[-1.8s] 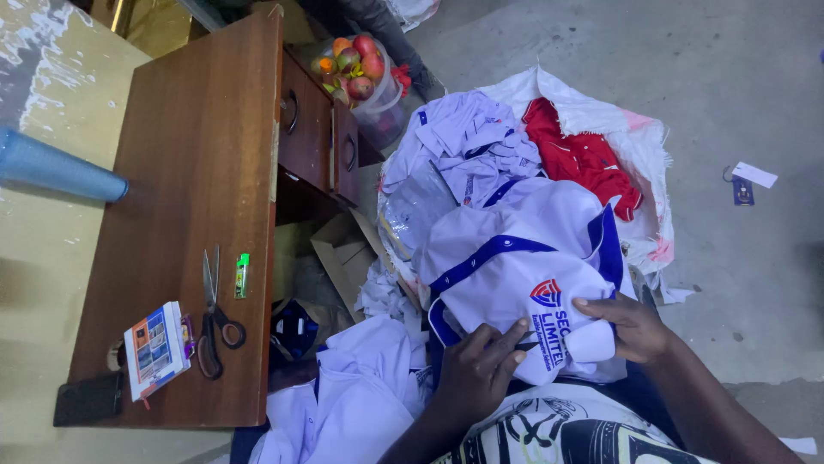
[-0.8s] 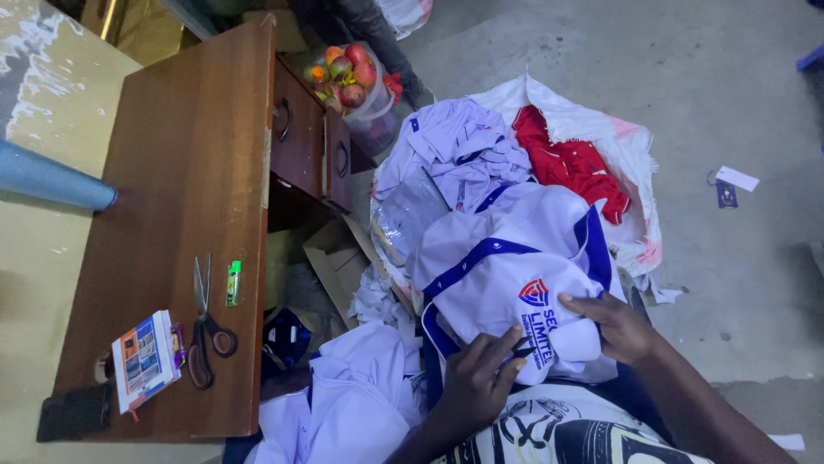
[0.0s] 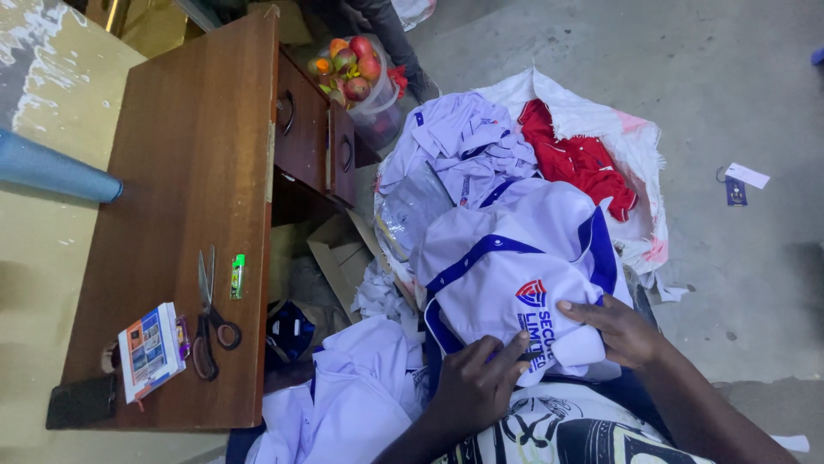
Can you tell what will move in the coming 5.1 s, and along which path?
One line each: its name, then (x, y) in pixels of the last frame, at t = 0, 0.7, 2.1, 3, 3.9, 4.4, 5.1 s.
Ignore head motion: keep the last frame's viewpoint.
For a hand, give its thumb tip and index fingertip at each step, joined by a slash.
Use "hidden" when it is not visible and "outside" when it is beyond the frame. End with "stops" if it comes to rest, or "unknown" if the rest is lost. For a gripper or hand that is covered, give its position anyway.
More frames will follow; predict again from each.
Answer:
small black thread snips: (521, 358) (522, 349) (518, 360) (524, 344) (523, 337) (524, 336) (526, 349)
left hand: (525, 364)/(527, 332) (522, 355)/(520, 330) (530, 364)/(528, 325) (529, 351)/(525, 319) (525, 339)/(525, 322) (526, 340)/(524, 318) (528, 356)/(526, 328)
right hand: (560, 309)/(538, 300) (563, 307)/(541, 298) (557, 319)/(542, 279) (554, 322)/(537, 297) (553, 321)/(538, 289) (553, 324)/(536, 296) (554, 308)/(545, 292)

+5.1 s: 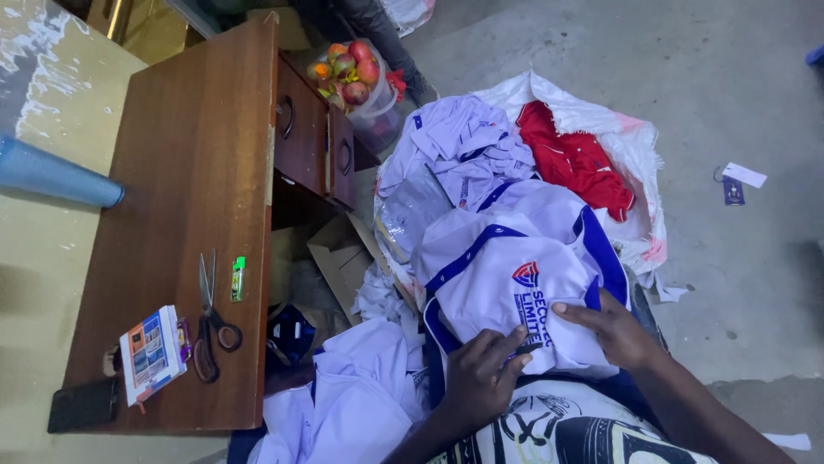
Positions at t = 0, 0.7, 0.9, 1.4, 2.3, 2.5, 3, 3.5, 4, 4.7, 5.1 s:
small black thread snips: (524, 348) (527, 348) (528, 348) (527, 338) (527, 340) (527, 339) (527, 341) (528, 342) (530, 336) (513, 355) (492, 330)
left hand: (526, 355)/(524, 328) (528, 355)/(527, 327) (529, 356)/(528, 328) (526, 346)/(529, 328) (526, 347)/(525, 325) (525, 346)/(527, 325) (525, 349)/(527, 328) (529, 350)/(529, 327) (530, 344)/(527, 321) (516, 363)/(505, 337) (494, 338)/(485, 311)
right hand: (552, 308)/(543, 292) (556, 310)/(544, 292) (555, 310)/(543, 291) (552, 307)/(545, 292) (558, 305)/(551, 301) (571, 330)/(558, 306) (575, 335)/(563, 309) (569, 330)/(557, 304) (580, 333)/(564, 308) (588, 297)/(559, 284) (565, 319)/(534, 307)

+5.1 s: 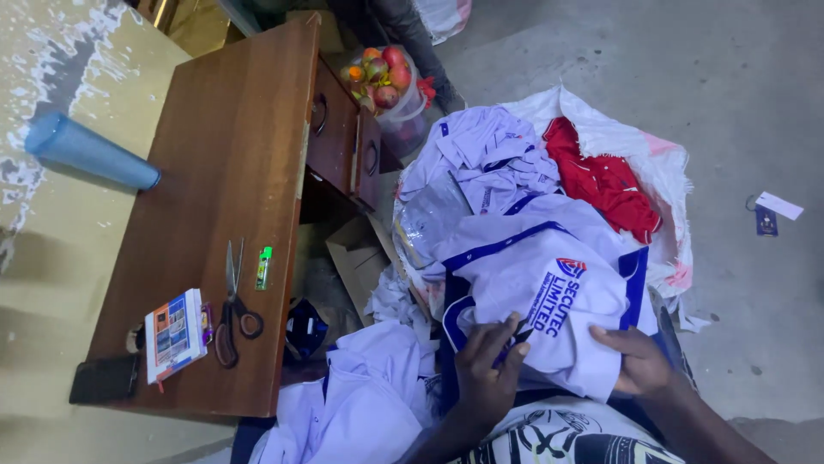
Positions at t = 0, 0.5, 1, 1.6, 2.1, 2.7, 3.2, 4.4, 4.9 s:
small black thread snips: (520, 334) (531, 348) (527, 343) (525, 337) (519, 335) (522, 334) (522, 336) (534, 358) (535, 358)
left hand: (522, 342)/(514, 314) (531, 354)/(525, 327) (524, 352)/(522, 322) (524, 343)/(518, 322) (517, 343)/(513, 326) (524, 346)/(514, 325) (523, 340)/(516, 325) (526, 366)/(536, 338) (533, 364)/(539, 339)
right hand: (591, 330)/(558, 317) (607, 328)/(565, 303) (605, 325)/(564, 305) (599, 326)/(560, 304) (600, 329)/(560, 302) (595, 328)/(559, 304) (596, 334)/(562, 304) (591, 326)/(571, 314) (588, 326)/(570, 305)

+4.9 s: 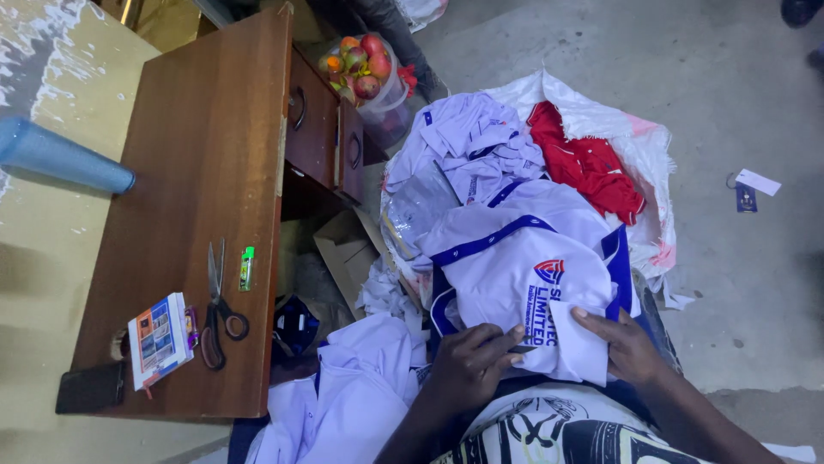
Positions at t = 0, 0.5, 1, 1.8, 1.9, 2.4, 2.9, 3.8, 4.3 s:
right hand: (573, 313)/(555, 294) (575, 315)/(558, 299) (573, 311)/(556, 301) (575, 296)/(559, 281) (572, 297)/(556, 282) (567, 301)/(550, 293) stops

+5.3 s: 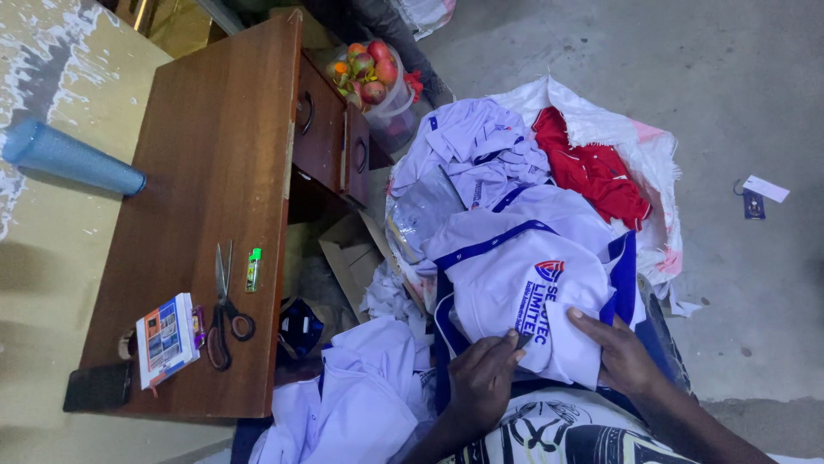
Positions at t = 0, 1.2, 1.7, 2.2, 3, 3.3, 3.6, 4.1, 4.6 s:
lavender shirt with blue trim and SECUTEC logo: (529, 263) (527, 264) (527, 265) (527, 264) (522, 274) (521, 269) (530, 281) (543, 274) (547, 276)
small black thread snips: (523, 340) (526, 348) (526, 344) (524, 340) hidden hidden hidden (526, 336) (551, 328)
left hand: (521, 349)/(516, 332) (524, 358)/(520, 334) (521, 351)/(521, 335) (520, 349)/(519, 332) (521, 332)/(535, 309) (518, 343)/(543, 313) (524, 364)/(547, 374) (544, 345)/(528, 297) (552, 339)/(542, 311)
right hand: (568, 312)/(550, 296) (565, 309)/(553, 287) (563, 314)/(553, 292) (560, 317)/(551, 290) (567, 362)/(542, 336) (603, 308)/(561, 313) (565, 309)/(558, 276) (567, 307)/(571, 302) (574, 312)/(572, 290)

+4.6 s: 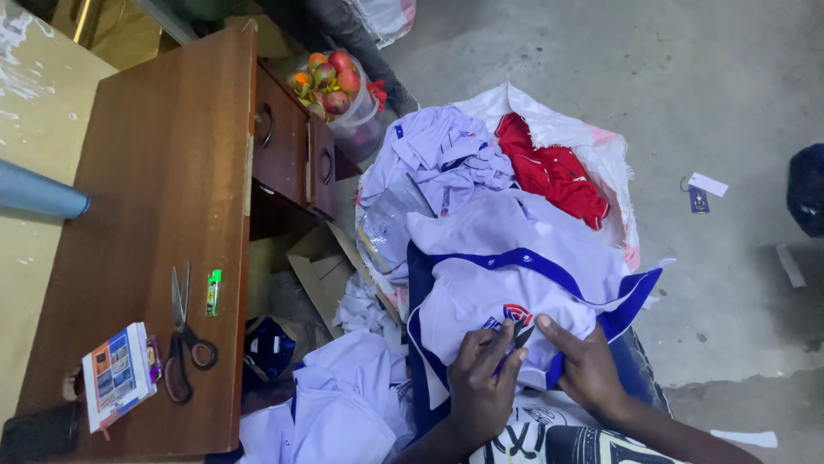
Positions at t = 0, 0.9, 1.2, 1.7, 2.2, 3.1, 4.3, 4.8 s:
right hand: (540, 318)/(538, 296) (538, 323)/(536, 307) (525, 338)/(526, 326) (534, 325)/(535, 324) (535, 324)/(535, 315) (533, 325)/(539, 328) (530, 331)/(535, 335) (536, 320)/(533, 297)

